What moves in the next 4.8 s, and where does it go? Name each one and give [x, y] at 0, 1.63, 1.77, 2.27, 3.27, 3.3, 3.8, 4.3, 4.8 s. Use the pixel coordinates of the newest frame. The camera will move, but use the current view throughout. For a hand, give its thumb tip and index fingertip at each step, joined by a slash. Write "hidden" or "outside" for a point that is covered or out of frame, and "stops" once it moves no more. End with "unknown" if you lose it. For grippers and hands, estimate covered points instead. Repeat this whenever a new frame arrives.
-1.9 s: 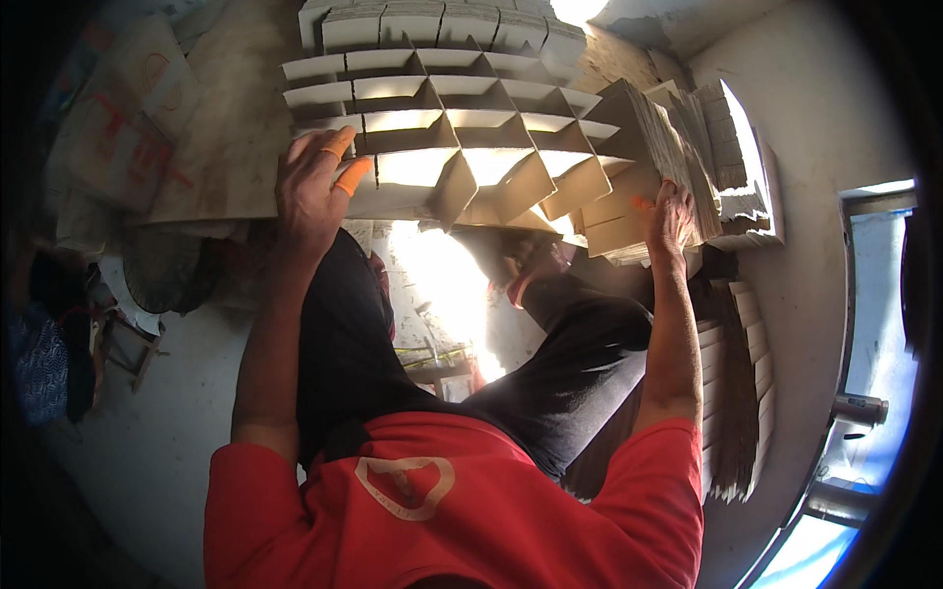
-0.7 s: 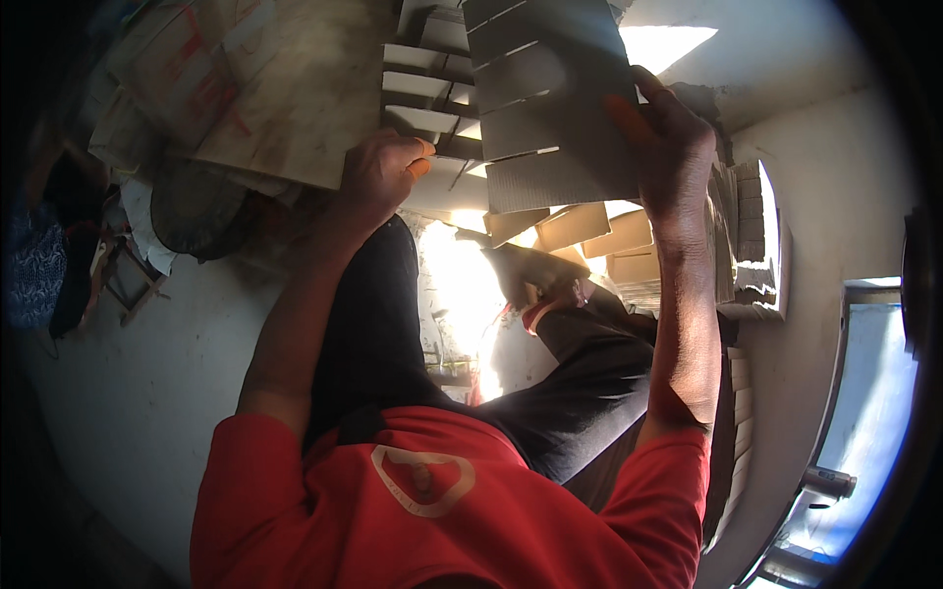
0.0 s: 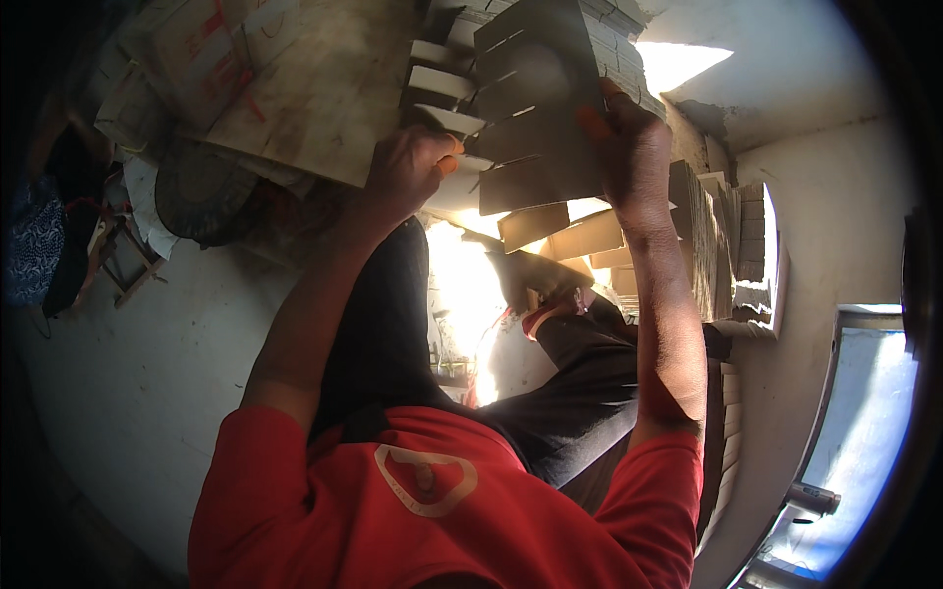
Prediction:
assembled cardboard divider grid: [460, 130] [525, 157] [503, 159] [567, 212] [671, 471] [670, 472] [670, 464] stops
short slotted cardboard sheet: [538, 106] [474, 169] hidden hidden hidden hidden hidden hidden hidden
left hand: [450, 161]/[454, 144] [467, 160]/[505, 98] [467, 133]/[507, 85] [439, 148]/[455, 124] [508, 256]/[543, 236] [504, 253]/[537, 232] [487, 251]/[518, 227] [478, 252]/[498, 234] [458, 208]/[468, 189]
right hand: [583, 110]/[593, 79] [593, 129]/[609, 130] [563, 152]/[565, 133] [524, 183]/[528, 164] [663, 499]/[676, 491] [662, 500]/[674, 493] [641, 509]/[668, 491] [713, 321]/[725, 319] [684, 255]/[698, 257]

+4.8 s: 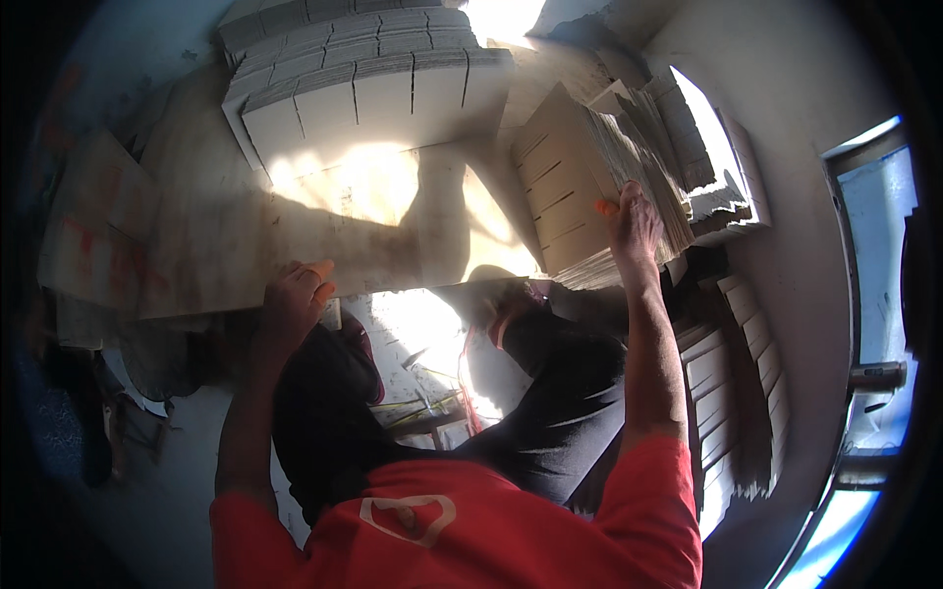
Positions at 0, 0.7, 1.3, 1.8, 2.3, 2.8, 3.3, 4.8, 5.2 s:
short slotted cardboard sheet: [567, 180] [568, 64] [547, 65] [530, 79] [519, 90] [517, 96] [530, 58] [521, 71] [524, 77]
long slotted cardboard strip: [376, 110] [377, 118] [367, 126] [379, 153] [379, 179] [380, 192] [420, 191] [426, 211] [429, 216]
long slotted cardboard strip: hidden hidden hidden [369, 96] [369, 96] [369, 96] [359, 113] [359, 139] [364, 138]
left hand: [331, 287]/[329, 266] [414, 87]/[422, 66] [426, 116]/[429, 118] [453, 142]/[456, 144] [467, 160]/[471, 161] [477, 187]/[468, 173] [423, 84]/[426, 67] [423, 112]/[425, 115] [430, 114]/[433, 117]
right hand: [609, 202]/[627, 195] [589, 124]/[605, 117] [577, 132]/[588, 111] [561, 145]/[571, 124] [554, 148]/[560, 128] [530, 152]/[536, 141] [536, 147]/[546, 127] [545, 157]/[562, 118] [544, 156]/[564, 119]

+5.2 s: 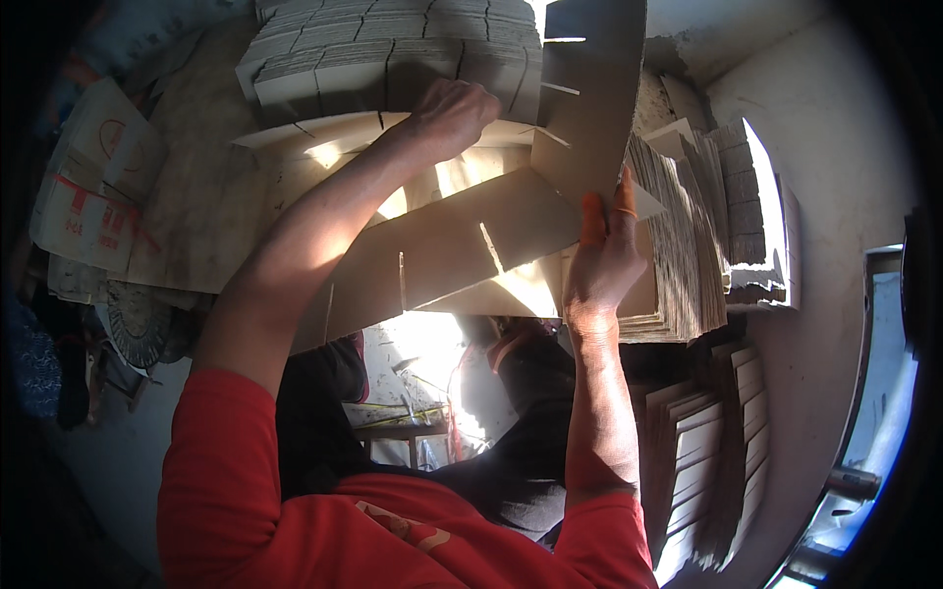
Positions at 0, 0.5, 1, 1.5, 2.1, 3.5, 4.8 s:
short slotted cardboard sheet: [589, 100] [576, 127] [585, 119] [575, 98] [572, 101] [557, 112] [560, 114]
long slotted cardboard strip: [445, 247] [440, 258] [439, 233] [439, 261] [438, 271] [428, 273] [430, 283]
long slotted cardboard strip: [386, 133] [392, 157] [424, 177] [435, 190] [434, 204] [423, 212] [429, 223]
long slotted cardboard strip: [390, 85] [390, 85] [390, 85] [386, 99] [376, 120] [367, 133] [376, 149]
left hand: [468, 116]/[471, 120] [503, 178]/[504, 179] [506, 87]/[496, 69] [458, 73]/[481, 51] [470, 90]/[470, 91] [472, 111]/[479, 109] [474, 114]/[485, 111]
right hand: [594, 201]/[627, 164] [569, 209]/[616, 163] [576, 203]/[604, 172] [577, 202]/[596, 185] [579, 205]/[599, 181] [565, 212]/[582, 189] [574, 215]/[591, 192]

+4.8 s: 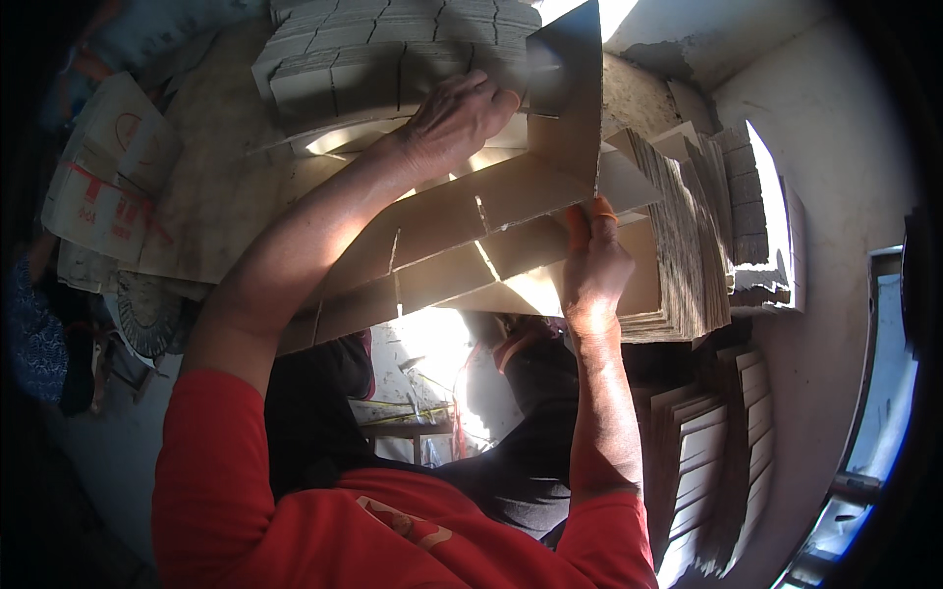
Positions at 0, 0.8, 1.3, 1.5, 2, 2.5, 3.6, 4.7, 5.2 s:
short slotted cardboard sheet: [566, 115] [586, 111] [579, 109] [571, 115] [561, 141] [548, 166] [530, 168] [530, 194] [545, 215]
long slotted cardboard strip: [439, 277] [448, 273] [446, 273] [443, 272] [441, 275] [432, 277] [422, 282] [410, 280] [408, 270]
long slotted cardboard strip: [439, 216] [453, 230] [452, 235] [446, 230] [440, 235] [430, 242] [415, 251] [409, 241] [408, 235]
long slotted cardboard strip: [390, 141] [460, 181] [456, 182] [448, 182] [441, 197] [430, 200] [412, 210] [403, 202] [407, 192]
long slotted cardboard strip: [383, 85] [397, 92] [393, 95] [391, 100] [385, 108] [377, 136] [366, 143] [391, 163] [394, 148]
short slotted cardboard sheet: [638, 268] [638, 268] [638, 268] [638, 268] [638, 268] [638, 268] [638, 268] [638, 268] [609, 242]
left hand: [483, 115]/[494, 111] [478, 75]/[486, 47] [476, 73]/[483, 69] [482, 77]/[486, 76] [486, 96]/[489, 95] [459, 115]/[461, 111] [441, 122]/[449, 122] [435, 129]/[444, 103] [317, 209]/[312, 202]
right hand: [579, 213]/[596, 190] [580, 210]/[593, 190] [577, 212]/[591, 187] [575, 217]/[589, 190] [577, 231]/[588, 207] [575, 239]/[586, 194] [563, 241]/[574, 188] [556, 221]/[552, 194] [648, 264]/[663, 242]

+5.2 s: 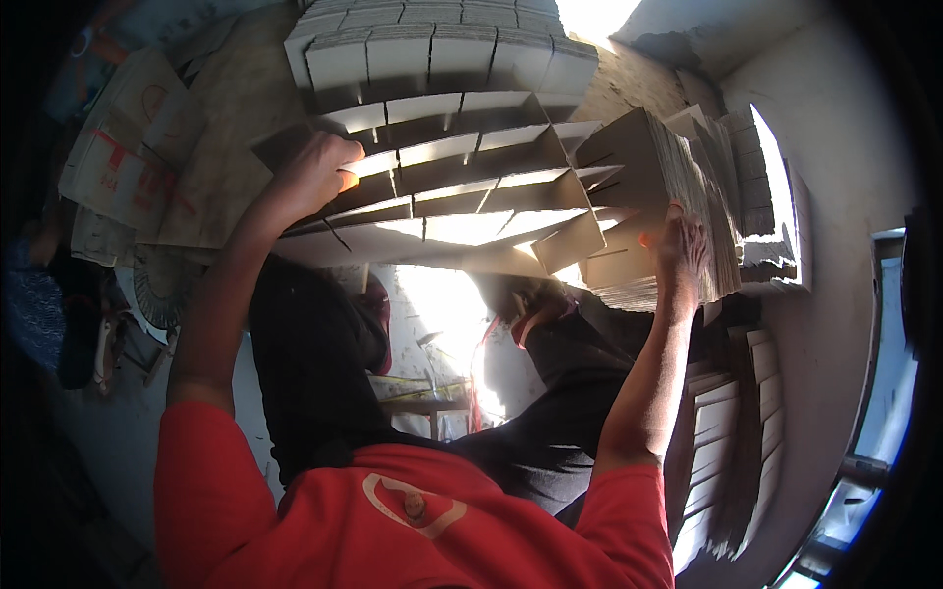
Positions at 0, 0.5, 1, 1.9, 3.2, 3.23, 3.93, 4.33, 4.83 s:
short slotted cardboard sheet: [564, 180] [564, 180] [552, 250] [562, 251] [555, 249] [548, 247] [560, 148] [546, 145] [563, 175]
long slotted cardboard strip: [435, 231] [436, 232] [446, 233] [428, 229] [401, 237] [396, 234] [409, 236] [401, 240] [414, 251]
long slotted cardboard strip: [435, 197] [436, 200] [439, 192] [438, 183] [406, 193] [411, 186] [405, 193] [404, 193] [416, 187]
long slotted cardboard strip: [432, 161] [430, 159] [408, 147] [387, 151] [428, 140] [431, 137] [401, 151] [398, 162] [409, 144]
long slotted cardboard strip: [420, 119] [417, 116] [396, 113] [373, 115] [372, 109] [369, 103] [393, 115] [394, 129] [396, 109]
short slotted cardboard sheet: [626, 199] [647, 182] [582, 135] [496, 134] [442, 158] [437, 153] [454, 162] [471, 190] [475, 192]
short slotted cardboard sheet: hidden hidden [579, 225] [579, 225] [579, 225] [579, 225] [579, 225] [579, 225] [635, 198]
left hand: [347, 172]/[343, 165] [372, 193]/[368, 159] [407, 227]/[392, 228] [418, 194]/[414, 185] [406, 161]/[408, 144] [413, 161]/[411, 143] [407, 102]/[436, 81] [401, 87]/[410, 57] [359, 224]/[354, 187]
right hand: [660, 230]/[674, 210] [686, 214]/[694, 213] [685, 160]/[707, 110] [615, 150]/[627, 96] [542, 183]/[538, 120] [535, 188]/[534, 122] [543, 213]/[542, 142] [541, 191]/[541, 157] [662, 224]/[684, 214]

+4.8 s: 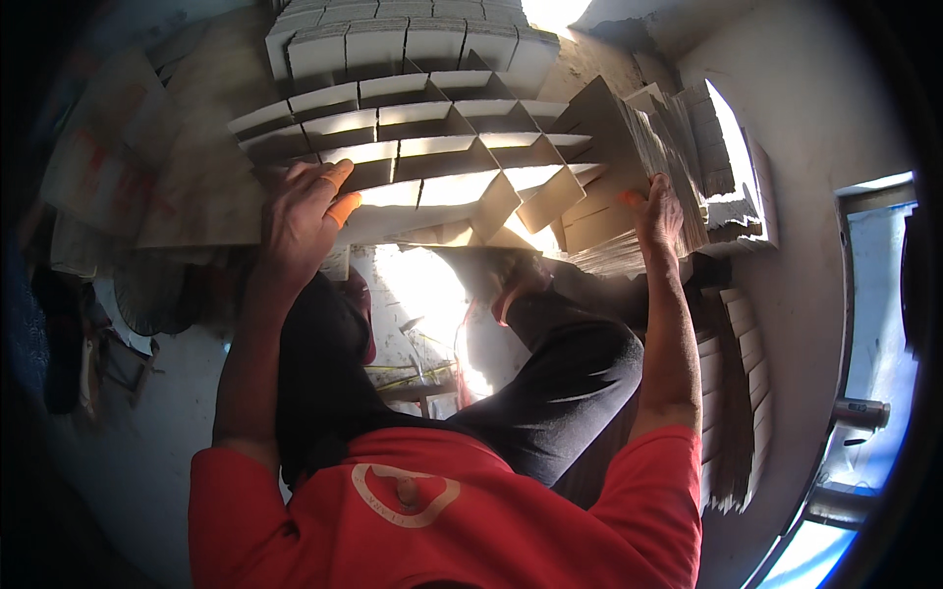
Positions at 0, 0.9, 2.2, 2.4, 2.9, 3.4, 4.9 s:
long slotted cardboard strip: [405, 221] [377, 215] [414, 209] [410, 208] [400, 207] [389, 207] [335, 220]
long slotted cardboard strip: [405, 162] [356, 172] [405, 161] [403, 161] [386, 166] [373, 167] [299, 174]
long slotted cardboard strip: [398, 122] [327, 136] [397, 123] [396, 122] [374, 128] [357, 130] [277, 144]
long slotted cardboard strip: [386, 91] [309, 106] [388, 90] [388, 89] [364, 95] [344, 98] [256, 119]
short slotted cardboard sheet: [604, 165] [358, 107] [402, 161] [403, 164] [377, 163] [353, 169] hidden
short slotted cardboard sheet: hidden [550, 223] [550, 223] [598, 171] [600, 156] [637, 107] [232, 135]
left hand: [352, 199]/[347, 163] [356, 202]/[357, 200] [340, 213]/[329, 177] [327, 216]/[309, 179] [312, 217]/[295, 186] [314, 221]/[292, 188] [316, 214]/[310, 202]
right hand: [630, 193]/[650, 182] [502, 126]/[509, 66] [618, 181]/[635, 162] [624, 201]/[639, 184] [649, 176]/[657, 185] [699, 151]/[703, 165] [391, 113]/[390, 62]

